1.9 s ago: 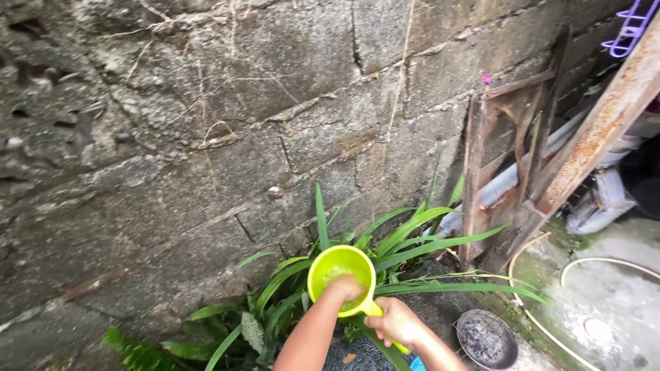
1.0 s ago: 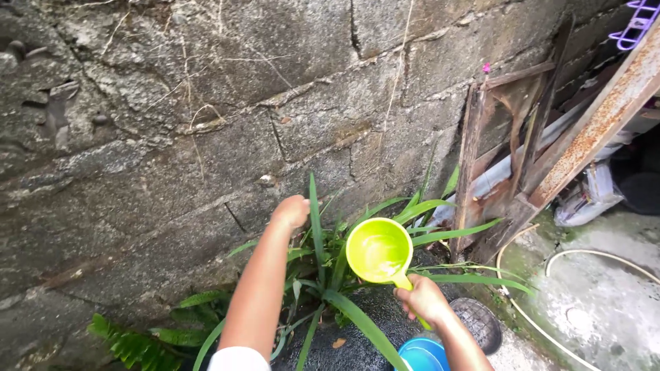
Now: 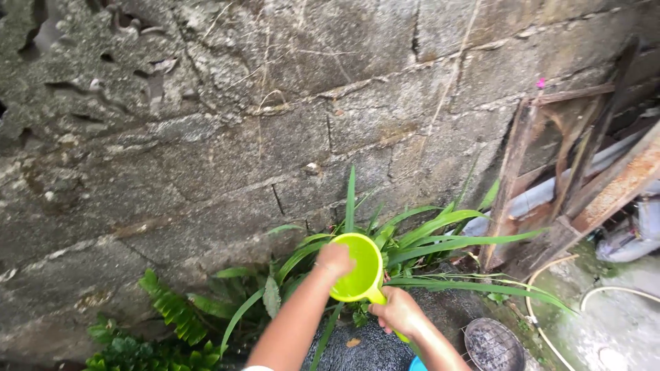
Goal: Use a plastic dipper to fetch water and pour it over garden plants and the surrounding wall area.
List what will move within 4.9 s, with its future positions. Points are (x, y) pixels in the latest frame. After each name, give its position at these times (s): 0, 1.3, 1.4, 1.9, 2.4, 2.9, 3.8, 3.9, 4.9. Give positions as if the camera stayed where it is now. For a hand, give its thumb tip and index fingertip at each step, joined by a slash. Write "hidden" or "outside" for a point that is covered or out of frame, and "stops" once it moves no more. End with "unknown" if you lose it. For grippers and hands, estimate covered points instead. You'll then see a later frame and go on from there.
lime green plastic dipper: (354, 268) (367, 255) (359, 257) (346, 259) (374, 262) (402, 263) (377, 260) (366, 262) (443, 275)
left hand: (354, 262)/(345, 265) (223, 229)/(221, 235) (198, 239)/(189, 249) (211, 234)/(199, 243) (389, 266)/(378, 256) (411, 202)/(408, 220) (259, 216)/(254, 231) (278, 220)/(271, 227) (440, 205)/(434, 213)
right hand: (370, 310)/(370, 308) (385, 296)/(388, 296) (378, 297)/(381, 297) (369, 301)/(369, 300) (393, 306)/(397, 306) (415, 308)/(415, 305) (394, 302)/(397, 302) (385, 304)/(386, 304) (448, 322)/(449, 320)

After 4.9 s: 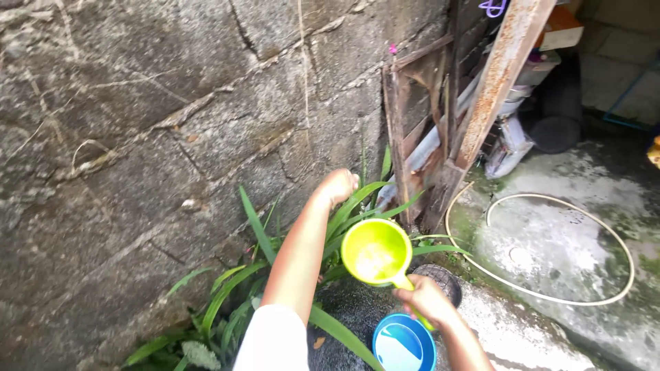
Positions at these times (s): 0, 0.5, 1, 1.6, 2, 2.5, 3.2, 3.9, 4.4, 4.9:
lime green plastic dipper: (376, 251) (420, 234) (369, 240) (381, 256) (409, 245) (389, 235) (308, 275) (320, 276) (271, 318) (232, 335)
left hand: (352, 184)/(351, 193) (318, 166)/(317, 172) (366, 237)/(360, 243) (378, 148)/(374, 170) (346, 146)/(345, 154) (252, 216)/(249, 225) (321, 273)/(315, 290) (212, 239)/(211, 240) (123, 344)/(135, 342) (273, 326)/(262, 316)
right hand: (395, 295)/(396, 291) (430, 276)/(433, 278) (387, 283)/(385, 279) (401, 296)/(404, 296) (428, 288)/(427, 285) (411, 275)/(415, 275) (345, 309)/(348, 307) (353, 311)/(357, 310) (313, 347)/(315, 345) (280, 356)/(280, 354)

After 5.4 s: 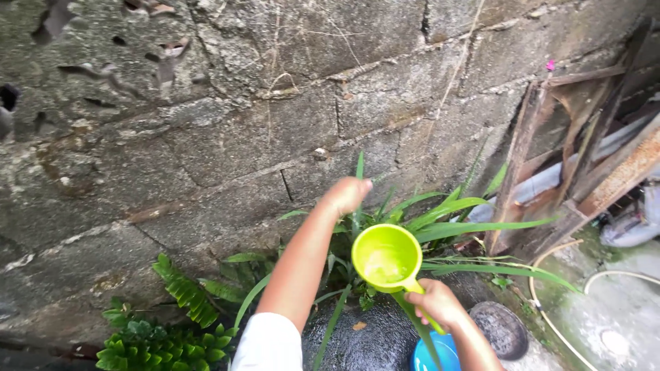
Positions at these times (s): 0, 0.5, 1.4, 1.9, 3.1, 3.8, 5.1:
lime green plastic dipper: (387, 258) (410, 250) (332, 266) (371, 270) (322, 270) (318, 267) (389, 262)
left hand: (372, 183)/(362, 195) (292, 179)/(295, 180) (351, 271)/(345, 257) (390, 243)/(383, 253) (162, 257)/(153, 269) (323, 254)/(319, 254) (323, 158)/(315, 170)
right hand: (406, 299)/(405, 299) (424, 292)/(429, 296) (360, 306)/(360, 303) (389, 310)/(391, 310) (354, 308)/(355, 307) (342, 301)/(347, 302) (407, 301)/(413, 306)

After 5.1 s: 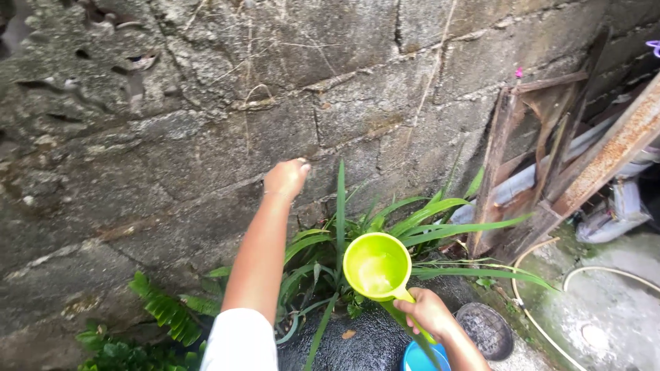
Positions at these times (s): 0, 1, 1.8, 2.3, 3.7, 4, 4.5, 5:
lime green plastic dipper: (376, 266) (278, 293) (297, 293) (275, 292) (317, 285) (321, 275) (288, 281) (251, 298)
left hand: (306, 166)/(299, 178) (285, 280)/(282, 285) (209, 223)/(214, 235) (68, 290)/(69, 302) (323, 258)/(319, 270) (255, 214)/(249, 222) (98, 261)/(100, 269) (34, 357)/(45, 348)
right hand: (395, 304)/(401, 309) (306, 328)/(306, 326) (325, 328)/(325, 322) (307, 322)/(310, 323) (343, 320)/(345, 318) (347, 312)/(346, 311) (317, 314)/(321, 315) (287, 330)/(290, 330)

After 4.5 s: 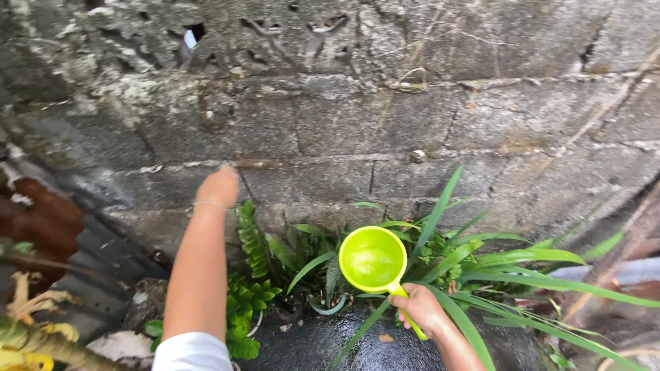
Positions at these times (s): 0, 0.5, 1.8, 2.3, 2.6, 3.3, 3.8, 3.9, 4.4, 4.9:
lime green plastic dipper: (372, 259) (338, 258) (430, 279) (472, 288) (461, 282) (363, 262) (351, 271) (362, 273) (432, 277) (461, 262)
left hand: (234, 176)/(231, 183) (177, 227)/(183, 224) (455, 189)/(438, 199) (449, 180)/(458, 185) (408, 179)/(408, 180) (337, 237)/(343, 236) (369, 276)/(358, 286) (382, 263)/(370, 270) (463, 192)/(447, 197) (396, 187)/(388, 188)
right hand: (389, 300)/(393, 303) (359, 300)/(363, 302) (440, 326)/(444, 328) (474, 337)/(474, 338) (466, 331)/(471, 336) (383, 303)/(383, 304) (370, 312)/(374, 315) (380, 313)/(382, 315) (439, 321)/(439, 323) (465, 306)/(465, 309)

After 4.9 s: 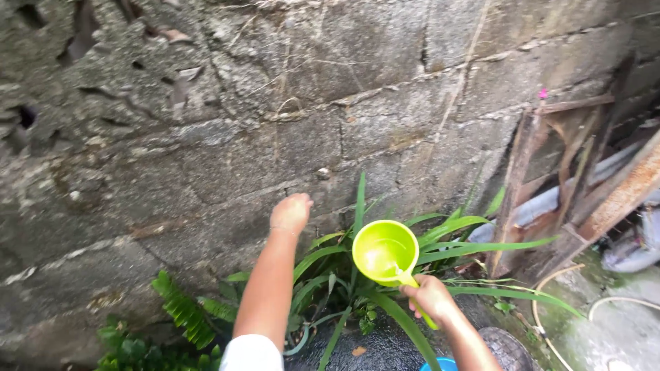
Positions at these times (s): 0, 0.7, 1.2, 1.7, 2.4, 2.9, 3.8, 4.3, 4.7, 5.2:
lime green plastic dipper: (385, 251) (260, 281) (238, 300) (223, 322) outside (222, 338) (295, 296) (266, 324) (286, 309) (322, 279)
left hand: (311, 203)/(304, 206) (238, 290)/(238, 294) (241, 327)/(238, 317) (223, 355)/(204, 345) outside outside/(199, 366) (292, 324)/(269, 310) (266, 351)/(245, 348) (286, 335)/(268, 329) (319, 305)/(301, 293)
right hand: (400, 290)/(401, 292) (291, 312)/(293, 313) (260, 299)/(268, 284) (216, 341)/(220, 340) (116, 241)/(118, 243) (282, 206)/(286, 210) (276, 310)/(286, 308) (226, 219)/(228, 221) (338, 172)/(345, 175) (362, 190)/(357, 186)

